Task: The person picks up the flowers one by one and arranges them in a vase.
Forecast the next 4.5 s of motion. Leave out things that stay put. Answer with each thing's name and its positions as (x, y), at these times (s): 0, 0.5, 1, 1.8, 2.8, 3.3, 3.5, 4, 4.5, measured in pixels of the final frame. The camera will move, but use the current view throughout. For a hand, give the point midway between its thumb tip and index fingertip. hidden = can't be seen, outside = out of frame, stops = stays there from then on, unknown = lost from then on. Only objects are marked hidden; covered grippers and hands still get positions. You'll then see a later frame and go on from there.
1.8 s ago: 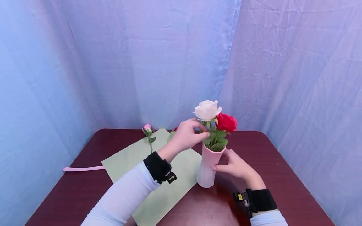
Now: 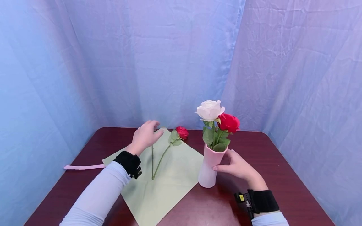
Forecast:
pink rose: (152, 147) (152, 147) (152, 147) (152, 141) (151, 142) (150, 142) (152, 141) (155, 136) (157, 132)
left hand: (162, 128) (159, 135) (155, 141) (153, 145) (151, 142) (150, 143) (152, 142) (157, 137) (159, 132)

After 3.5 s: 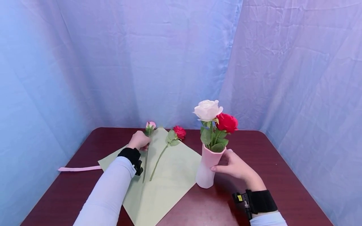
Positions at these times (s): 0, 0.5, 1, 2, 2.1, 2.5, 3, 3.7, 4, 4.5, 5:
pink rose: (148, 142) (152, 137) (154, 133) (154, 123) (154, 122) (153, 121) (149, 122) (149, 123) (147, 123) (143, 122) (143, 123)
left hand: (150, 142) (154, 137) (156, 132) (158, 124) (158, 123) (157, 122) (153, 123) (153, 125) (151, 125) stops

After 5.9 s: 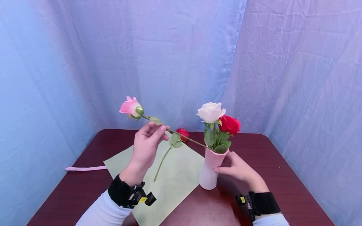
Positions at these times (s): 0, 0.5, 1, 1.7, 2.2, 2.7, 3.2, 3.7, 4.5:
pink rose: (160, 125) (166, 125) (171, 124) (172, 123) (173, 120) (175, 121) (181, 122) (188, 123) (194, 124)
left hand: (165, 129) (169, 130) (174, 129) (175, 126) (176, 124) (179, 125) (186, 127) (192, 128) (198, 129)

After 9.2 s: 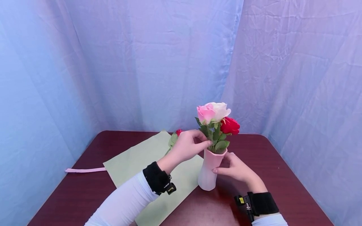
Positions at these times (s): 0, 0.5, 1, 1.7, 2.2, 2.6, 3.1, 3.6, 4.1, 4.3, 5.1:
left hand: (209, 143) (199, 135) (186, 125) (176, 134) (171, 144) (168, 149) (167, 153) (168, 153) (168, 150) (168, 150) (172, 149)

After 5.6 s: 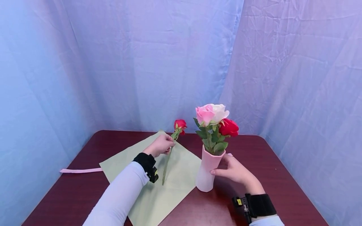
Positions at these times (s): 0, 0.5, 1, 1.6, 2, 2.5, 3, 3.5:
red rose: (172, 146) (172, 142) (170, 140) (168, 135) (167, 133) (164, 132) (162, 130) (160, 129)
left hand: (175, 144) (174, 138) (170, 136) (168, 132) (167, 130) (163, 129) (160, 127) (157, 126)

